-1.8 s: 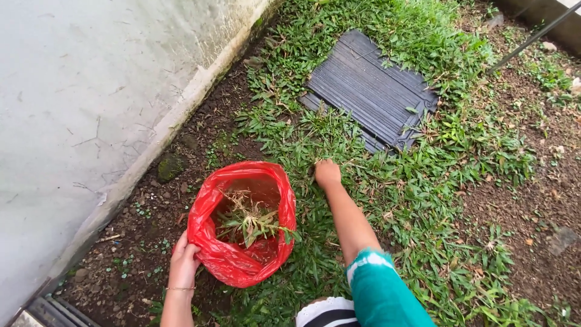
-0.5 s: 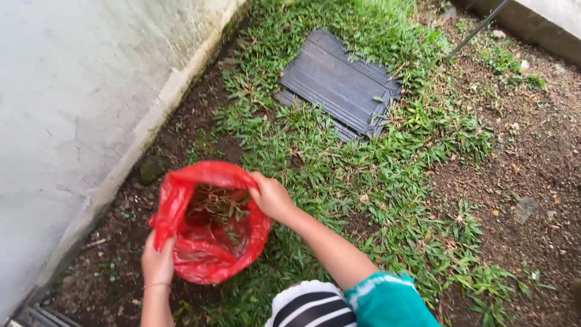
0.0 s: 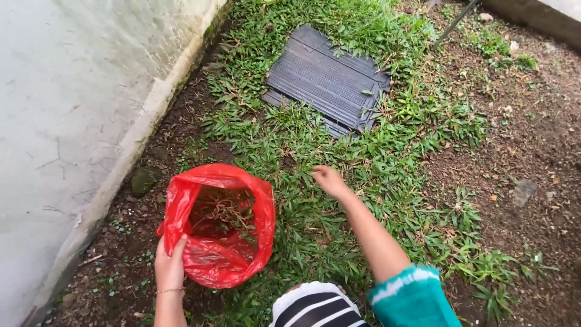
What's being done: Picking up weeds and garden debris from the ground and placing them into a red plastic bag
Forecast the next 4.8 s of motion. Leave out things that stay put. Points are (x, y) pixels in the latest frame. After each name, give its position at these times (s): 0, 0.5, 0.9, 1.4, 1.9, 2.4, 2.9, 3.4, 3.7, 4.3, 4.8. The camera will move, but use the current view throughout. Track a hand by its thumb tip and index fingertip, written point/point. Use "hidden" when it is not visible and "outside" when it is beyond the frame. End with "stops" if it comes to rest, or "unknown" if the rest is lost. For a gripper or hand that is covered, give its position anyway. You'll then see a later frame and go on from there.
red plastic bag: (219, 225) (254, 207) (268, 200) (254, 204) (215, 214) (176, 229) (180, 229) (207, 227) (200, 229) (201, 231) (195, 231)
small leafy weed clump: hidden hidden hidden hidden hidden hidden hidden hidden hidden (284, 167) (281, 188)
left hand: (185, 236)/(177, 228) (218, 212)/(216, 203) (234, 198)/(229, 194) (220, 208)/(215, 204) (176, 239)/(175, 228) (132, 263)/(135, 256) (136, 263)/(139, 256) (171, 246)/(169, 238) (158, 253)/(159, 245) (160, 255)/(159, 246) (154, 257)/(154, 249)
right hand: (311, 174)/(311, 170) (330, 155)/(343, 144) (330, 151)/(332, 147) (324, 150)/(318, 153) (226, 230)/(206, 214) (259, 187)/(273, 170) (260, 188)/(264, 194) (198, 230)/(222, 221) (260, 157)/(257, 150) (283, 176)/(279, 178) (292, 196)/(284, 200)

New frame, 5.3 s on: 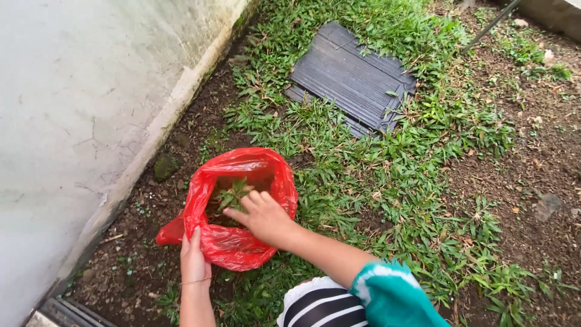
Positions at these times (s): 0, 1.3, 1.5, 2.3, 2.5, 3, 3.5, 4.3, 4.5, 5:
red plastic bag: (236, 211) (223, 104) (235, 107) (243, 104) (253, 103) (229, 104) (228, 108) (245, 107) (245, 106) (228, 105)
thin grass sprig: hidden hidden hidden hidden hidden hidden hidden (339, 72) (301, 68) hidden
left hand: (197, 228)/(194, 218) (183, 134)/(180, 132) (193, 130)/(199, 127) (203, 119)/(207, 118) (216, 111)/(212, 113) (185, 120)/(191, 120) (183, 122)/(188, 122) (200, 114)/(196, 114) (207, 114)/(203, 113) (180, 122)/(185, 119)
right hand: (260, 219)/(226, 209) (313, 132)/(324, 123) (308, 127)/(321, 108) (327, 115)/(326, 120) (333, 47)/(330, 67) (311, 110)/(310, 103) (304, 121)/(308, 120) (336, 83)/(340, 82) (269, 89)/(271, 85) (305, 125)/(315, 108)

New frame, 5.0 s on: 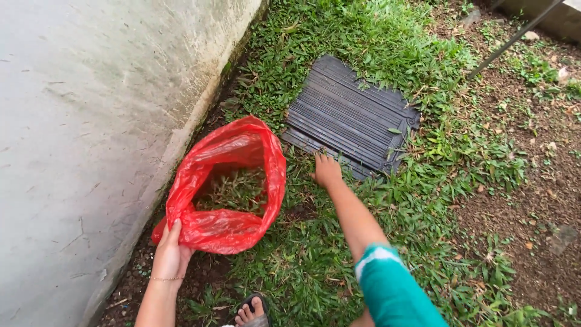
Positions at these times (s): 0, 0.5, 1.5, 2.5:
red plastic bag: (226, 187) (222, 193) (240, 195) (257, 193)
small green grass tuft: hidden (323, 154) (345, 135) hidden
left hand: (178, 220)/(183, 209) (175, 225)/(179, 215) (194, 223)/(194, 209) (220, 199)/(173, 181)
right hand: (307, 176)/(316, 155) (321, 173)/(311, 157) (348, 141)/(341, 151) (297, 172)/(305, 142)

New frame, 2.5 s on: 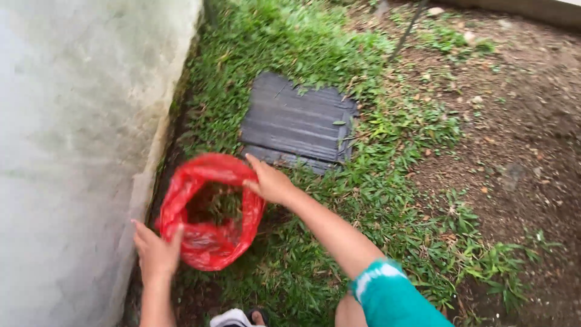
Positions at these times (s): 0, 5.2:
red plastic bag: (212, 212) (224, 192)
right hand: (243, 183)/(245, 155) (372, 176)/(369, 183)

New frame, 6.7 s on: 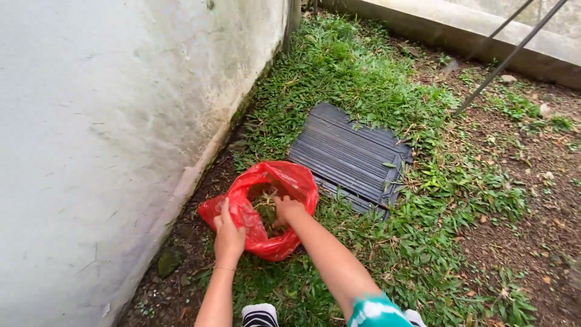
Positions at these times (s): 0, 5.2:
red plastic bag: (267, 209) (300, 207)
left hand: (239, 227)/(225, 198) (307, 268)/(289, 284)
right hand: (272, 227)/(273, 195) (423, 276)/(419, 281)

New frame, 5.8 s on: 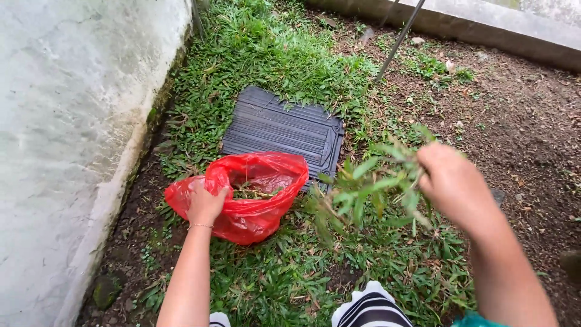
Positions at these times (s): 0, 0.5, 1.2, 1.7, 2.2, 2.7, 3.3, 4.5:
red plastic bag: (245, 197) (238, 208) (232, 232) (228, 230) (205, 209) (206, 184) (229, 178) (220, 179)
large bunch of long leafy weeds: (372, 189) (254, 187) (227, 232) (230, 231) (217, 209) (210, 188) (224, 181) (217, 181)
left hand: (226, 188)/(201, 181) (214, 202)/(208, 196) (176, 241)/(173, 228) (152, 240)/(164, 234) (130, 229)/(144, 213) (145, 206)/(145, 196) (168, 206)/(165, 199) (156, 211)/(156, 203)
right hand: (418, 167)/(420, 182) (296, 171)/(289, 169) (229, 221)/(246, 212) (268, 209)/(273, 207) (235, 171)/(233, 157) (268, 148)/(262, 143) (236, 256)/(240, 251) (216, 255)/(218, 247)

